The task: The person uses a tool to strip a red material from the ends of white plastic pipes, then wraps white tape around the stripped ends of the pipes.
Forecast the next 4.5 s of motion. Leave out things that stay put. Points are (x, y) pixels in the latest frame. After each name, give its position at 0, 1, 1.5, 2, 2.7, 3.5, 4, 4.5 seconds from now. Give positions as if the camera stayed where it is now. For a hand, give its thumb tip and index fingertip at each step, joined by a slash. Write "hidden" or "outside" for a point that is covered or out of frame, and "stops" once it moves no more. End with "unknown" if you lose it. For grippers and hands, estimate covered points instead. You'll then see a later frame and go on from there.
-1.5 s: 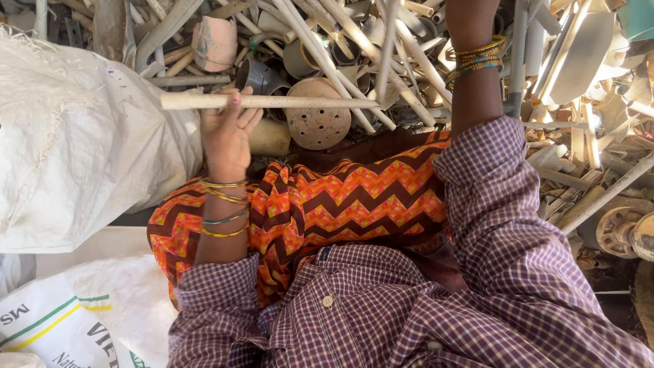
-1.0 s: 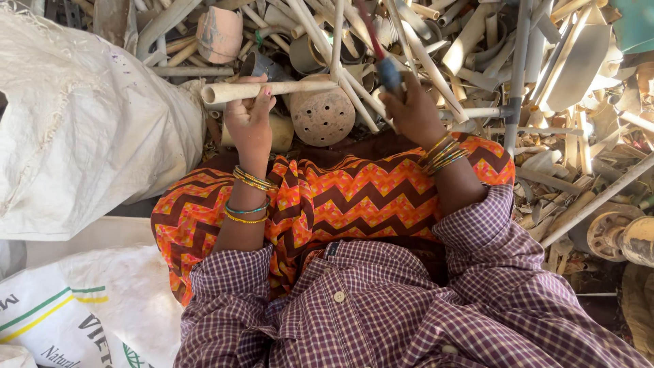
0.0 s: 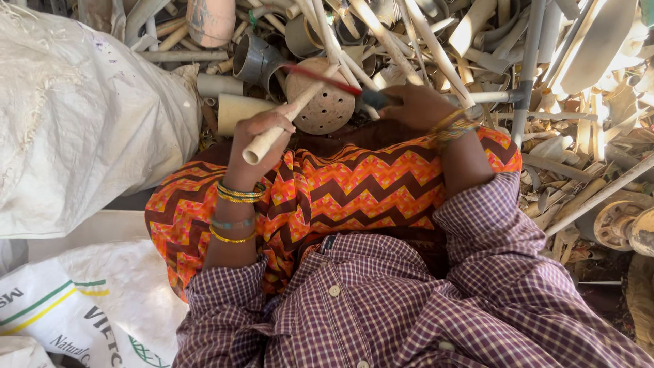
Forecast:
bent white plastic pipe: (307, 96) (289, 99) (287, 82) (265, 82) (285, 76) (297, 75) (302, 73) (296, 62)
red blade with blue handle: (342, 87) (344, 82) (327, 55) (286, 93) (304, 82) (325, 62) (297, 83) (307, 64)
left hand: (288, 131)/(288, 129) (334, 157)/(327, 145) (319, 131)/(286, 108) (288, 136)/(257, 106) (289, 128)/(273, 101) (325, 150)/(303, 118) (296, 129)/(278, 114) (322, 152)/(300, 106)
right hand: (383, 113)/(383, 96) (393, 116)/(389, 93) (363, 107)/(362, 82) (338, 132)/(337, 106) (346, 124)/(355, 115) (352, 104)/(367, 95) (338, 121)/(341, 108) (345, 107)/(353, 86)

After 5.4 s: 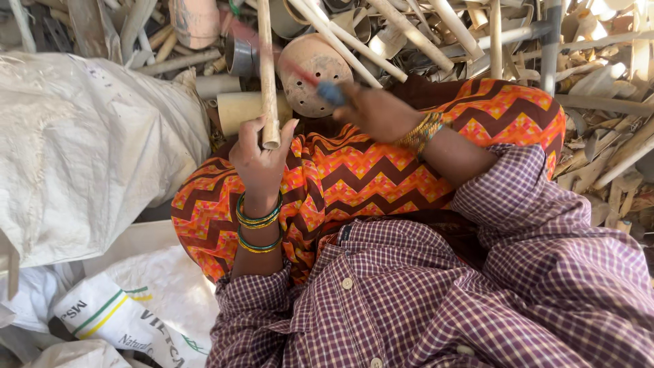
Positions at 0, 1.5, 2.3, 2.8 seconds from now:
bent white plastic pipe: (266, 46) (258, 52) (268, 52) (273, 57)
red blade with blue handle: (296, 70) (260, 96) (323, 54) (306, 76)
left hand: (292, 124)/(262, 123) (256, 126)/(247, 121) (271, 126)/(263, 118) (281, 127)/(261, 117)
right hand: (336, 119)/(343, 97) (326, 121)/(337, 105) (338, 90)/(343, 71) (327, 101)/(339, 87)

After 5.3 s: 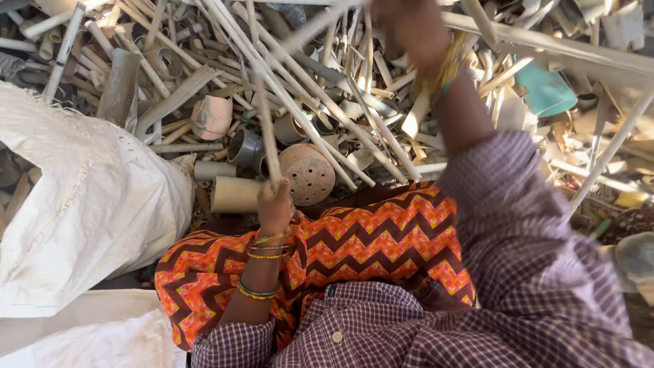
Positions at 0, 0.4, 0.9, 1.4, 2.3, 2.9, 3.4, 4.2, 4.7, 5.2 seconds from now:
bent white plastic pipe: (266, 123) (279, 148) (306, 155) (305, 168) (303, 171) (309, 166) (304, 166) (304, 172) (308, 173) (302, 172)
red blade with blue handle: hidden (307, 141) (298, 168) (341, 165) (318, 166) (305, 179) (343, 162) (333, 156) (308, 182) (336, 156)
left hand: (287, 179)/(285, 180) (288, 197)/(294, 194) (287, 202)/(299, 199) (290, 203)/(302, 203) (294, 203)/(305, 205) (296, 204)/(306, 204) (294, 206)/(304, 206) (282, 201)/(299, 203) stops
right hand: (369, 28)/(376, 18) (330, 179)/(335, 163) (336, 186)/(337, 175) (343, 180)/(348, 171) (352, 176)/(352, 168) (349, 183)/(351, 177) (353, 170)/(359, 162) (345, 180)/(355, 174) (343, 192)/(352, 183) (339, 184)/(348, 171)

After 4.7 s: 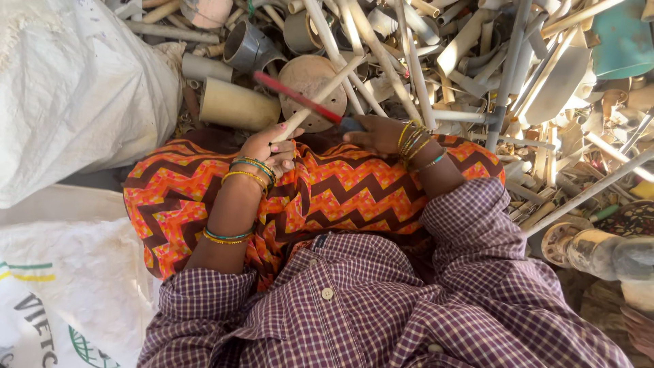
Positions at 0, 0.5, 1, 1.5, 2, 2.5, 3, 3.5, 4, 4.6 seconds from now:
red blade with blue handle: (315, 107) (353, 83) (332, 90) (290, 101) (308, 99) (325, 99) (334, 93) (338, 99) (320, 123) (324, 120)
left hand: (284, 123)/(302, 131) (287, 124)/(299, 131) (288, 124)/(301, 132) (285, 121)/(300, 129) (282, 122)/(298, 130) (288, 124)/(301, 132) (292, 129)/(304, 133) (292, 131)/(302, 134) (295, 138)/(302, 136) (293, 141)/(301, 133)
right hand: (353, 129)/(364, 120) (350, 118)/(362, 104) (352, 126)/(357, 116) (335, 132)/(341, 118) (338, 132)/(352, 127) (344, 131)/(355, 118) (346, 132)/(357, 119) (345, 129)/(353, 112) (341, 145)/(350, 128) (332, 147)/(344, 129)

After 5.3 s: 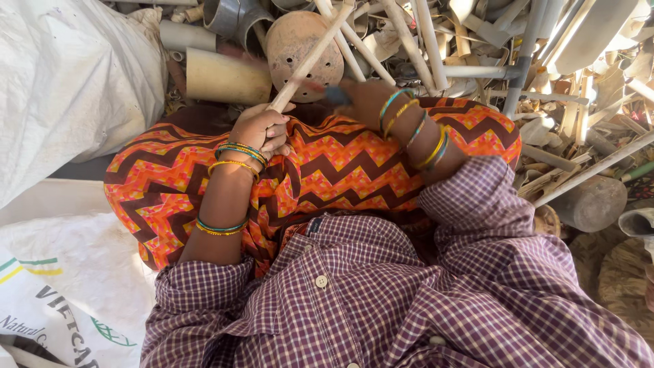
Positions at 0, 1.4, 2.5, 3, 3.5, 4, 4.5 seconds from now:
bent white plastic pipe: (316, 54) (308, 50) (304, 39) (293, 38) (296, 44) (304, 46) (294, 42)
red blade with blue handle: (305, 84) (325, 57) (285, 48) (333, 22) (336, 42) (274, 54) (271, 41)
left hand: (282, 113)/(294, 105) (230, 62)/(267, 95) (259, 73)/(255, 62) (229, 68)/(227, 63) (230, 69)/(229, 64) (252, 76)/(244, 65) (224, 79)/(227, 69)
right hand: (339, 108)/(349, 90) (322, 94)/(334, 82) (309, 114)/(321, 113) (335, 74)/(350, 68) (344, 83)/(351, 79) (318, 110)/(317, 104) (315, 105)/(324, 92)

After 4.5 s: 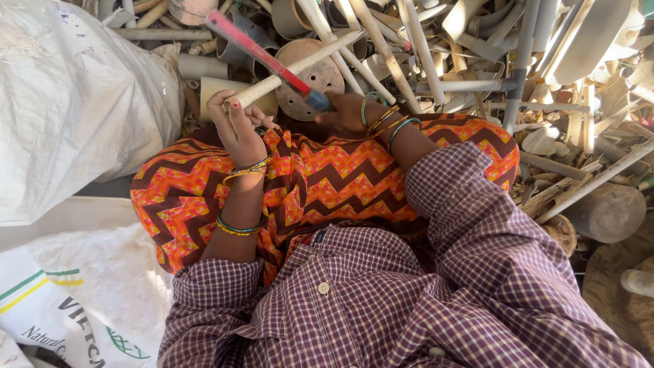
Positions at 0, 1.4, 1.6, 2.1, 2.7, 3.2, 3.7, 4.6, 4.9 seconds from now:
bent white plastic pipe: (296, 67) (282, 110) (270, 101) (262, 108) (255, 109) (250, 122) (257, 102) (244, 104) (242, 104)
red blade with blue handle: (276, 67) (346, 71) (337, 84) (342, 56) (316, 102) (347, 83) (358, 69) (362, 65) (364, 59)
left hand: (233, 103)/(235, 94) (229, 118)/(211, 111) (219, 97)/(209, 96) (184, 90)/(199, 121) (243, 91)/(244, 116) (218, 95)/(232, 124) (272, 116)/(253, 146) (276, 121)/(251, 149) (278, 122)/(251, 150)
right hand: (318, 124)/(326, 112) (377, 105)/(388, 92) (372, 111)/(378, 98) (366, 93)/(378, 86) (346, 124)/(358, 112) (364, 101)/(371, 86) (373, 81)/(385, 69) (366, 86)/(381, 77) (370, 82)/(383, 71)

